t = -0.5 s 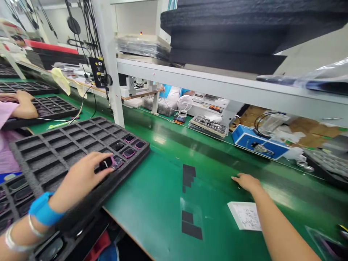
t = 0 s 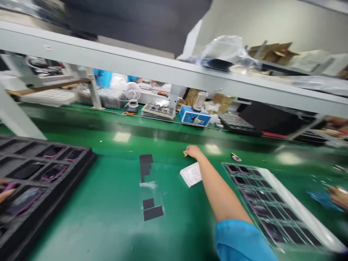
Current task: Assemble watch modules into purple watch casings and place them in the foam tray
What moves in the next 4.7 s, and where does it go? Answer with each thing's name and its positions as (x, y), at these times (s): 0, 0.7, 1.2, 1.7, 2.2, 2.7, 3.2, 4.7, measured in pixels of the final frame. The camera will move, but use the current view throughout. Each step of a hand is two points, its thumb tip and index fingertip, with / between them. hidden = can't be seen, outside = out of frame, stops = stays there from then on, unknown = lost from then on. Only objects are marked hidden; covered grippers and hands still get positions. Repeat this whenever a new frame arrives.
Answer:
purple watch casing with module: outside (3, 199) hidden hidden hidden hidden hidden hidden
purple watch casing with module: (186, 153) (177, 150) (152, 178) (153, 186) (154, 187) (156, 184) (155, 184) (152, 181)
right hand: (185, 151)/(187, 150) (176, 157)/(174, 148) (158, 191)/(156, 178) (155, 192)/(156, 189) (157, 190)/(156, 191) (162, 188)/(162, 189) (184, 174)/(181, 175) (162, 186)/(161, 178)

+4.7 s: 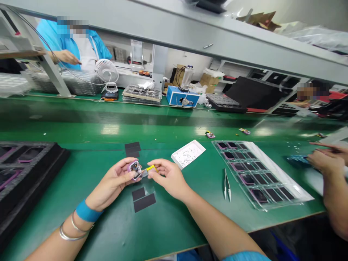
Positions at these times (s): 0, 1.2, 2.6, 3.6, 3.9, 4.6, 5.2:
purple watch casing with module: (135, 170) (132, 183) (135, 182) (135, 183) (135, 182) (136, 182) (138, 180)
left hand: (137, 171)/(138, 160) (138, 176)/(141, 173) (144, 176)/(143, 173) (145, 177)/(142, 177) (145, 178)/(142, 178) (144, 176)/(142, 175) (146, 180)/(146, 173)
right hand: (148, 174)/(147, 166) (143, 191)/(141, 190) (141, 185)/(144, 180) (141, 185)/(141, 182) (142, 186)/(141, 184) (141, 181)/(143, 169) (144, 172)/(143, 172)

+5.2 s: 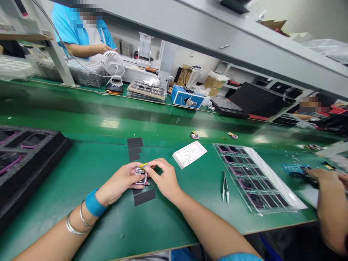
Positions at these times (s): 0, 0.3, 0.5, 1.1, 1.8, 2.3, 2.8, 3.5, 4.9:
purple watch casing with module: (141, 175) (141, 176) (141, 175) (140, 177) (142, 168) (144, 172) (146, 176) (123, 158) hidden
left hand: (149, 176)/(148, 169) (149, 176)/(148, 169) (149, 177)/(148, 169) (149, 173)/(148, 171) (144, 167)/(147, 159) (148, 172)/(153, 165) (150, 180)/(155, 174) (132, 160)/(131, 146) unknown
right hand: (147, 168)/(146, 168) (146, 168)/(145, 168) (146, 168)/(144, 168) (144, 171)/(140, 172) (145, 172)/(143, 168) (142, 179)/(141, 161) (141, 184)/(137, 164) (148, 168)/(147, 156) (188, 122)/(186, 119)

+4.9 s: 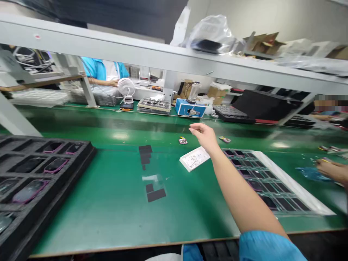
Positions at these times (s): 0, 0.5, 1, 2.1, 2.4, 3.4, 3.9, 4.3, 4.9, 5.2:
purple watch casing with module: (183, 141) (181, 141) (179, 140) (151, 181) (154, 179) (158, 172) (157, 172) (155, 170) (155, 169) (152, 169)
right hand: (190, 130)/(188, 127) (180, 139)/(184, 142) (176, 142)/(179, 139) (154, 183)/(149, 172) (154, 183)/(153, 171) (163, 167)/(159, 169) (163, 169)/(158, 170) (161, 168)/(158, 168) (158, 173)/(158, 173) (157, 175)/(157, 174)

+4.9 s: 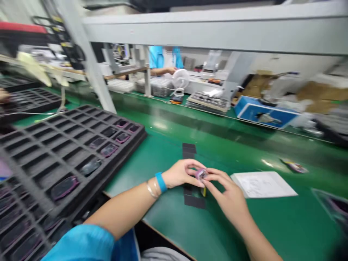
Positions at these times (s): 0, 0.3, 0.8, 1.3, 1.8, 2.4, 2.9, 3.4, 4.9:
right hand: (204, 180)/(203, 180) (203, 182)/(202, 180) (203, 180)/(202, 180) (203, 180)/(203, 180) (203, 180)/(203, 181) (203, 179)/(203, 179) (203, 181)/(203, 182) (253, 172)/(248, 173) (212, 177)/(210, 180)

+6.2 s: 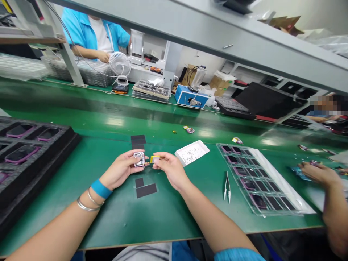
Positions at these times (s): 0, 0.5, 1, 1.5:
purple watch casing with module: (139, 159) (147, 171) (133, 172) (134, 173)
left hand: (144, 158)/(145, 150) (154, 169)/(154, 165) (141, 168)/(142, 166) (141, 169)/(142, 167)
right hand: (154, 161)/(154, 155) (153, 162)/(149, 159) (144, 181)/(141, 180) (142, 178)/(141, 179)

